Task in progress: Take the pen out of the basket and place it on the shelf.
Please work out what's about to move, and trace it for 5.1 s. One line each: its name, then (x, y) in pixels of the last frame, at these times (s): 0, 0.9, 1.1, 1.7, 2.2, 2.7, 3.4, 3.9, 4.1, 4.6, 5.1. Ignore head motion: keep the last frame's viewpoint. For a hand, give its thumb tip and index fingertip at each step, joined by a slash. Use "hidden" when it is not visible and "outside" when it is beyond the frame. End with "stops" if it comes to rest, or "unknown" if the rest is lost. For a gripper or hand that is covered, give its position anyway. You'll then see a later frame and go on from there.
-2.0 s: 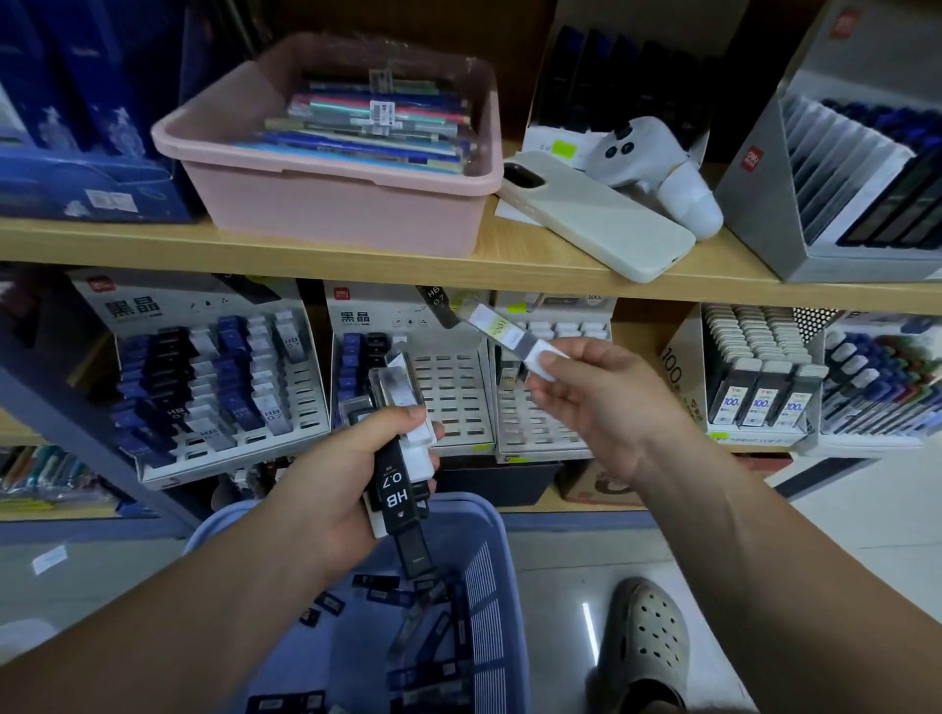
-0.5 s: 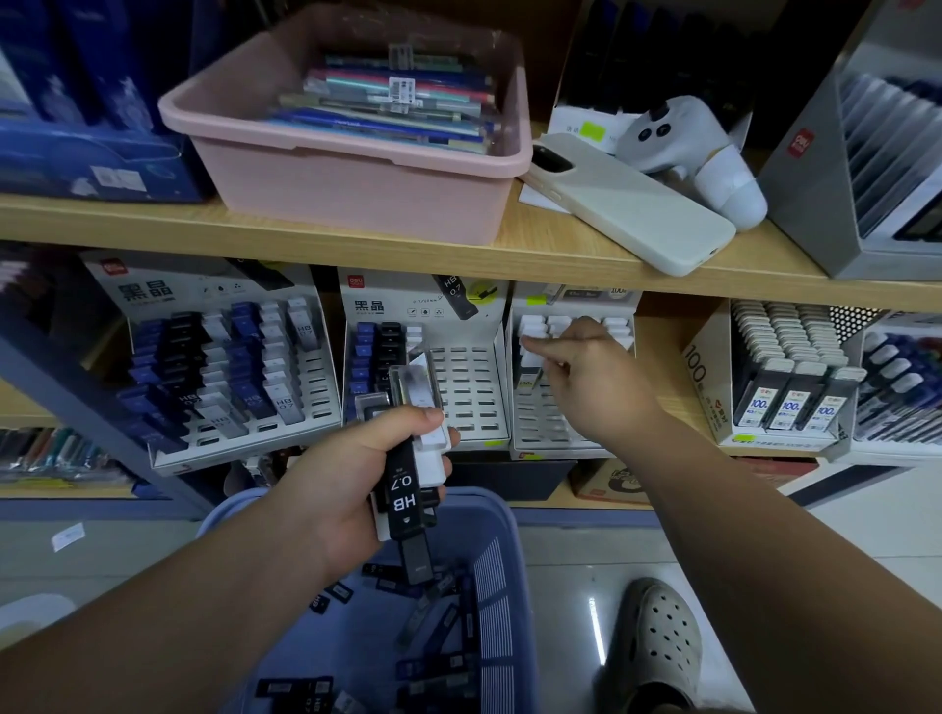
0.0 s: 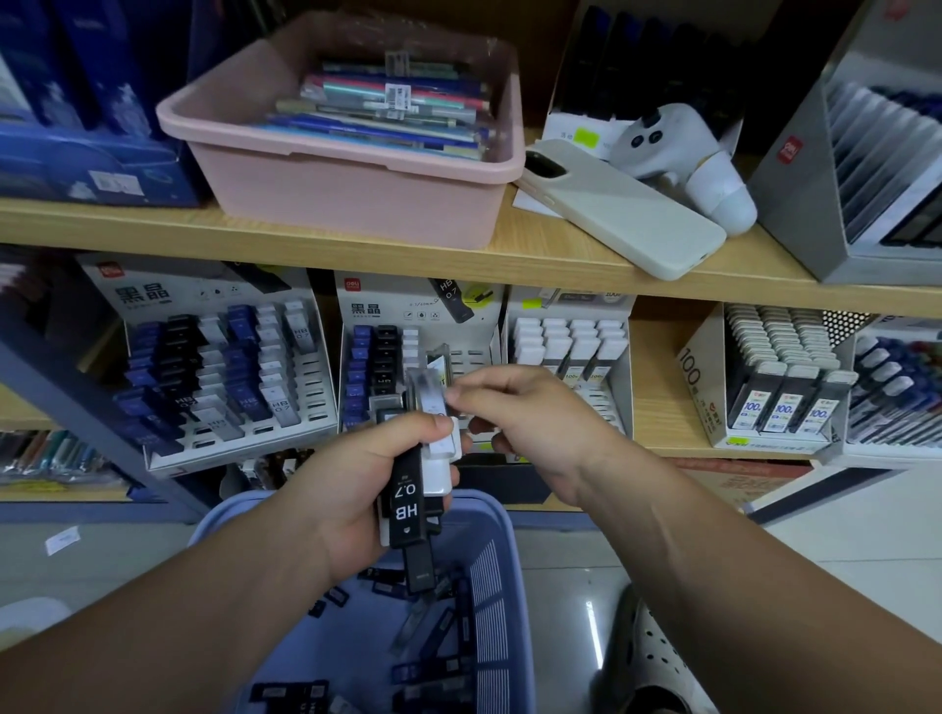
bunch of pencil lead cases: (412, 474) (412, 475) (414, 475) (407, 470) (402, 474) (379, 498) (269, 531) (218, 494) (212, 488) (201, 495) (216, 481)
white-capped lead case: (439, 377) (592, 379) (590, 378) (556, 369) stops
translucent lead case: hidden hidden hidden hidden hidden (385, 407) (345, 372) (428, 370) (414, 376) (404, 379) (407, 377)
left hand: (459, 430)/(475, 441) (452, 435)/(462, 436) (456, 434)/(464, 433) (448, 427)/(453, 426) (448, 427)/(455, 426) (423, 434)/(441, 444) (321, 455)/(327, 462) (252, 428)/(283, 418) (244, 423)/(273, 414) (234, 427)/(266, 414) (249, 405)/(260, 410)
right hand: (443, 389)/(442, 393) (619, 384)/(622, 365) (605, 367)/(608, 354) (577, 358)/(558, 344) (565, 368)/(559, 344) (390, 471)/(410, 444) (381, 390)/(379, 392) (447, 352)/(438, 340) (432, 361)/(414, 355) (416, 365)/(405, 340) (264, 371)/(305, 395)

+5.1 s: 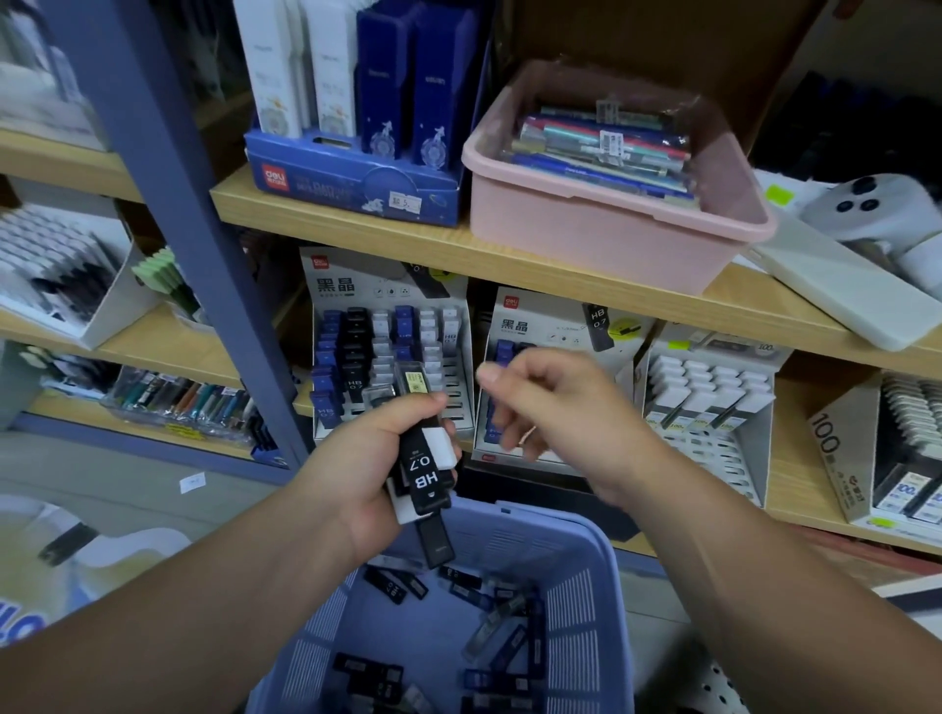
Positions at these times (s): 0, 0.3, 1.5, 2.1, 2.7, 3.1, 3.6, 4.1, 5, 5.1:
bunch of pencil lead cases: (421, 464) (440, 455) (428, 474) (423, 475) (472, 472) (555, 499) (565, 512) stops
black HB lead case: hidden (444, 456) (538, 411) (524, 414) stops
white-capped lead case: hidden hidden hidden hidden hidden (568, 434) (732, 429) (755, 415) (726, 418) (722, 418)
left hand: (459, 403)/(458, 408) (463, 393)/(461, 413) (445, 410)/(451, 413) (445, 408)/(454, 410) (493, 401)/(505, 408) (594, 403)/(593, 432) (595, 436)/(599, 446) (601, 437)/(601, 447) (596, 441)/(610, 450) (595, 442)/(613, 446)
right hand: (477, 375)/(498, 401) (432, 481)/(472, 453) (558, 407)/(544, 391) (544, 408)/(521, 393) (534, 398)/(533, 410) (563, 469)/(567, 451) (756, 423)/(749, 430) (778, 406)/(762, 387) (751, 417)/(730, 383) (748, 424)/(728, 377)

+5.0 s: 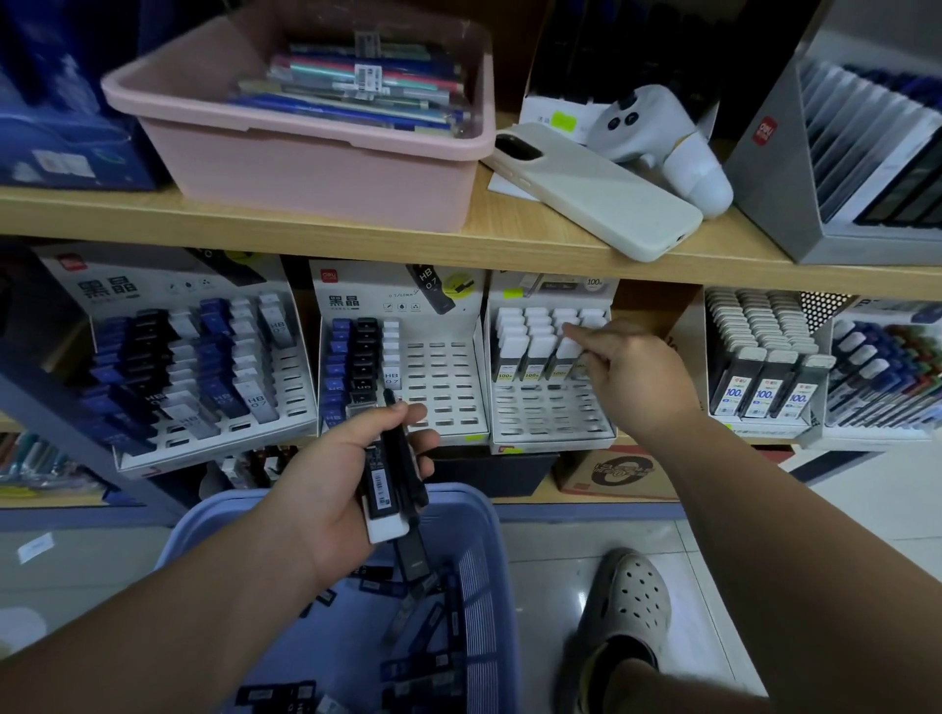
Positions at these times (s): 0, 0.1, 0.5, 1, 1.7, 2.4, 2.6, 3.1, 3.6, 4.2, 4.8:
bunch of pencil lead cases: (390, 486) (390, 486) (386, 491) (372, 487) (262, 536) outside outside outside outside outside (153, 466)
black HB lead case: hidden hidden hidden hidden (321, 480) (115, 379) (133, 388) (137, 398) (124, 407) (110, 409) (110, 409)
left hand: (412, 408)/(437, 414) (410, 410)/(437, 410) (408, 417)/(439, 413) (393, 401)/(418, 412) (317, 444)/(344, 449) outside outside outside outside outside (112, 383)/(174, 384)
right hand: (590, 353)/(567, 322) (589, 359)/(566, 317) (591, 388)/(572, 307) (369, 456)/(382, 413) (315, 456)/(311, 411) (152, 347)/(127, 338) (154, 362)/(138, 350) (146, 372)/(133, 364) (132, 373)/(114, 374) outside (169, 503)/(174, 451)

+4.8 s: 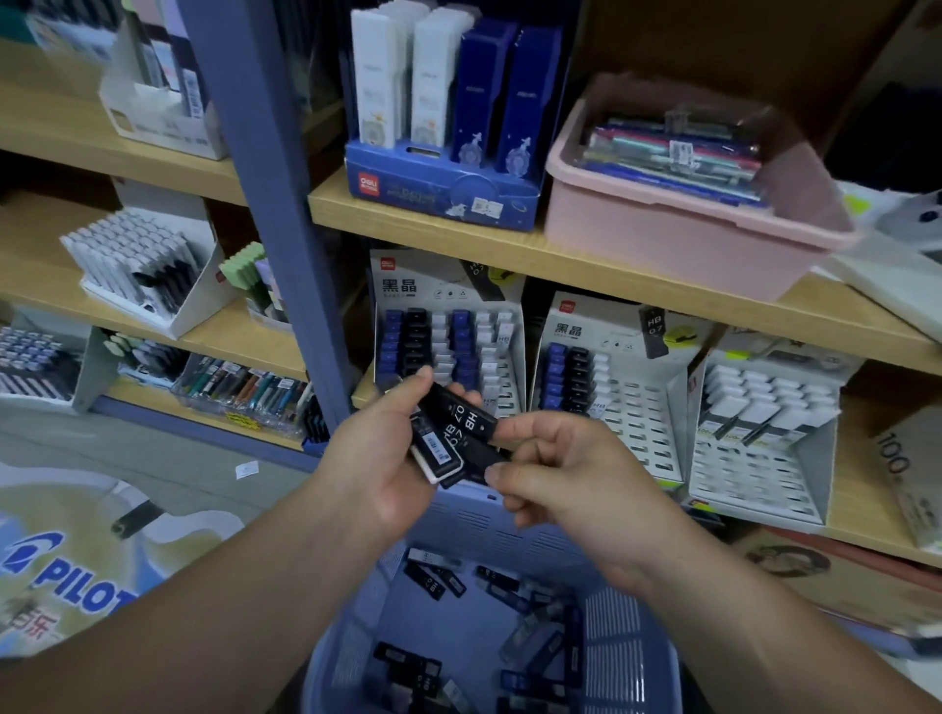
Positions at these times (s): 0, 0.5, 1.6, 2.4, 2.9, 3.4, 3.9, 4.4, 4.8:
bunch of pencil lead cases: (445, 439) (432, 406) (332, 494) (308, 498) (350, 476) (501, 493) (528, 498) (497, 509) (472, 479)
black HB lead case: (478, 453) (503, 430) (442, 375) (412, 396) (415, 405) stops
black HB lead case: (464, 417) (441, 387) (355, 481) (341, 481) (383, 452) (544, 483) (602, 476) (606, 416) (580, 420)
left hand: (440, 368)/(462, 377) (434, 349)/(429, 349) (357, 445)/(361, 427) (338, 470)/(343, 438) (379, 442)/(386, 408) (564, 470)/(540, 426) (590, 465)/(569, 438) (515, 481)/(525, 458) (498, 451)/(516, 446)
right hand: (485, 475)/(487, 434) (533, 461)/(517, 440) (450, 364)/(449, 342) (421, 394)/(412, 379) (436, 401)/(426, 388) (554, 441)/(542, 442) (619, 509)/(594, 448) (611, 409)/(618, 385) (588, 420)/(580, 401)

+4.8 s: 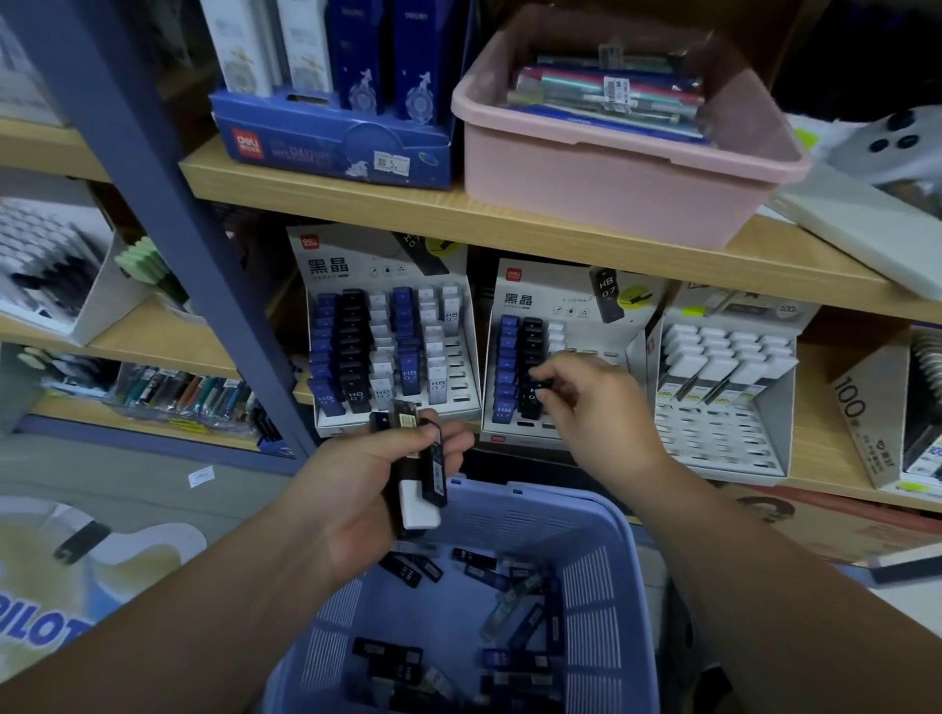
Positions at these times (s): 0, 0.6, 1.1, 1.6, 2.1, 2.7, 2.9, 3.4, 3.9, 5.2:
bunch of pencil lead cases: (417, 471) (390, 474) (404, 472) (439, 488) (502, 473) (481, 454) (479, 450) (471, 450) hidden hidden
black HB lead case: (433, 462) (402, 455) (418, 457) (461, 485) (616, 352) (576, 333) (577, 335) (577, 336) hidden (605, 342)
white-capped lead case: hidden hidden hidden hidden (505, 470) (488, 443) (486, 438) (479, 435) (552, 431) (825, 380)
black HB lead case: hidden hidden hidden hidden hidden hidden hidden (458, 472) (476, 505) (587, 464)
left hand: (442, 438)/(463, 431) (411, 419)/(425, 407) (423, 441)/(442, 408) (499, 478)/(486, 419) (522, 431)/(534, 422) (507, 400)/(511, 406) (504, 394)/(510, 400) (488, 409)/(499, 410) (537, 417)/(549, 432) (603, 402)/(630, 426)
right hand: (544, 394)/(533, 375) (541, 397)/(527, 381) (533, 392)/(524, 378) (465, 447)/(468, 443) (634, 343)/(644, 331) (587, 322)/(579, 313) (593, 326)/(581, 317) (604, 336)/(576, 318) (570, 367)/(583, 381) (831, 366)/(845, 348)

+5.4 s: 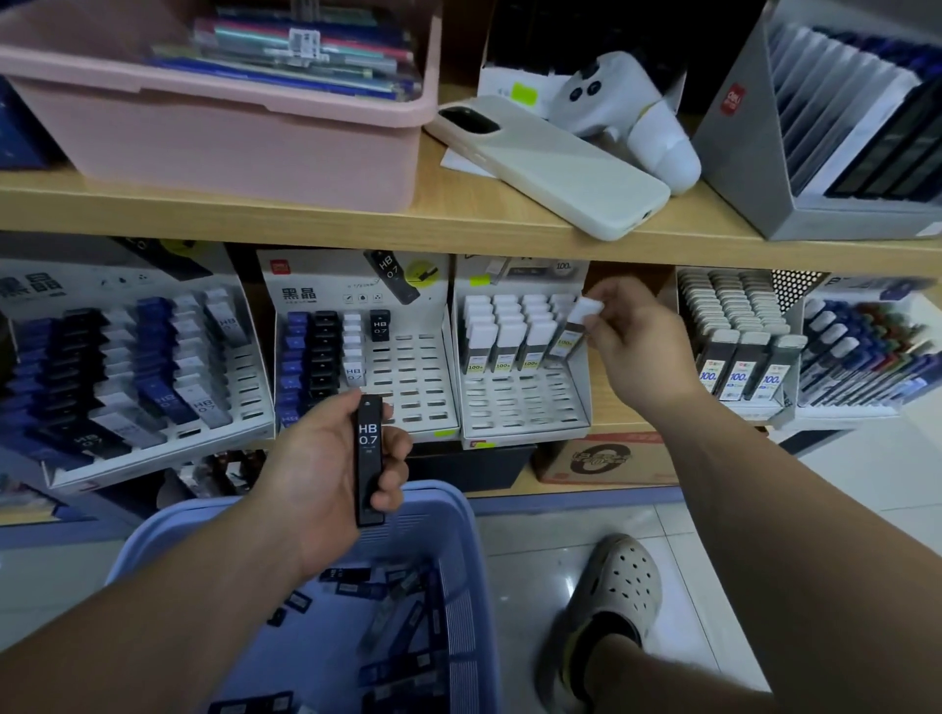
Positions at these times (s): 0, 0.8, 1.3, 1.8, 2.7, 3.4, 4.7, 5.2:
black HB lead case: (369, 459) (369, 464) (365, 465) (346, 461) (180, 373) (228, 322) (230, 334) (230, 334)
left hand: (365, 390)/(393, 418) (369, 396)/(397, 417) (367, 394)/(394, 416) (345, 405)/(377, 417) outside/(23, 364) (18, 390)/(9, 361) outside (225, 684)/(217, 672)
right hand: (588, 316)/(585, 299) (587, 328)/(583, 313) (583, 327)/(579, 313) (572, 341)/(576, 316) (207, 339)/(207, 331) (233, 302)/(222, 293) (253, 327)/(229, 296) (450, 583)/(451, 550)

